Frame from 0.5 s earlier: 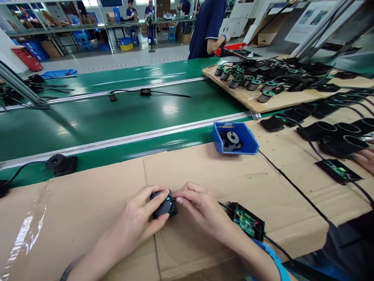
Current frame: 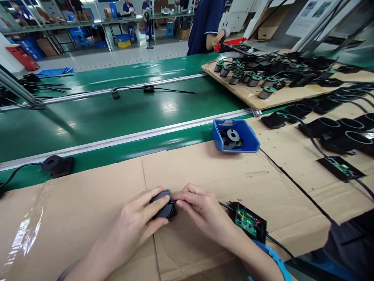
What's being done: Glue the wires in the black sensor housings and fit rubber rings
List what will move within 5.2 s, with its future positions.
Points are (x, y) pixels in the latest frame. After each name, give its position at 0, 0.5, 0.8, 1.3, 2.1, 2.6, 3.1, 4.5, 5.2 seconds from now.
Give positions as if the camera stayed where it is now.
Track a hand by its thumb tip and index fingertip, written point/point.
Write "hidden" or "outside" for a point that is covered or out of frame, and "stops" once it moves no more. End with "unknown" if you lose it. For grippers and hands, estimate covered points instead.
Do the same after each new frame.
black rubber ring: (162, 205) (162, 203) (163, 203) (164, 203) (164, 203) (163, 203) (170, 216) (174, 211) (174, 210)
black sensor housing with cable and circuit box: (163, 207) (164, 204) (165, 204) (165, 203) (166, 203) (164, 203) (172, 214) (175, 212) (175, 211)
left hand: (165, 216)/(169, 197) (166, 214)/(170, 198) (168, 214)/(170, 201) (166, 216)/(173, 203) (161, 215)/(170, 203) (165, 211)/(169, 202) (176, 237)/(172, 205) (175, 211)/(177, 187) (180, 215)/(178, 190)
right hand: (179, 199)/(169, 202) (178, 197)/(171, 203) (179, 197)/(170, 201) (179, 198)/(171, 203) (179, 196)/(171, 202) (187, 217)/(178, 214) (181, 219)/(176, 196) (184, 210)/(170, 202) (182, 215)/(171, 200)

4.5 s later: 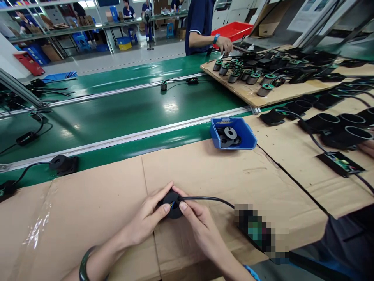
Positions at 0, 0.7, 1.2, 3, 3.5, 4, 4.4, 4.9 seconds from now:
black rubber ring: (171, 205) (171, 204) (170, 205) (101, 205) (85, 176) (96, 164) (93, 166) (90, 165)
black sensor housing with cable and circuit box: (171, 205) (172, 204) (170, 206) (104, 207) (87, 178) (98, 166) (94, 168) (92, 168)
left hand: (172, 203)/(174, 182) (176, 208)/(176, 185) (178, 211)/(177, 186) (99, 193)/(108, 193) (93, 168)/(95, 169) (100, 157)/(102, 156) (99, 154)/(100, 153) (91, 162)/(93, 159)

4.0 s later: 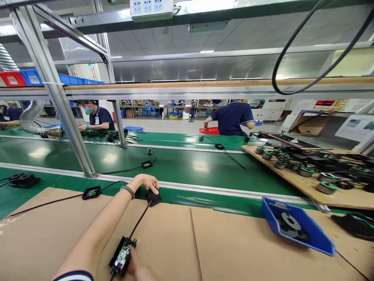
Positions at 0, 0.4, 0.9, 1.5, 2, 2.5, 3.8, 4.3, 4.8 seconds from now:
black rubber ring: (153, 195) (154, 196) (154, 194) (153, 193) (143, 188) stops
black sensor housing with cable and circuit box: (154, 197) (154, 198) (154, 197) (153, 196) (143, 191) (142, 192) (143, 192) stops
left hand: (159, 190)/(158, 190) (158, 188)/(157, 187) (156, 192)/(155, 190) (136, 191)/(138, 184) (138, 185)/(135, 182) (93, 214)/(97, 201) (99, 272)/(125, 248) (102, 252)/(101, 229) (93, 254)/(106, 234)

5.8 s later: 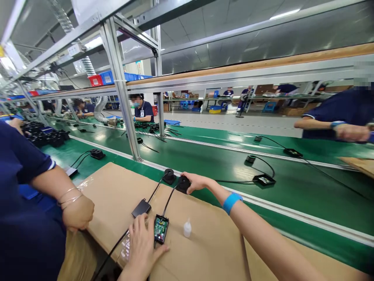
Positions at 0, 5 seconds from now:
black rubber ring: (183, 183) (180, 174)
black sensor housing with cable and circuit box: (183, 185) (179, 177)
left hand: (163, 242)/(156, 219) outside
right hand: (187, 190)/(180, 177) outside

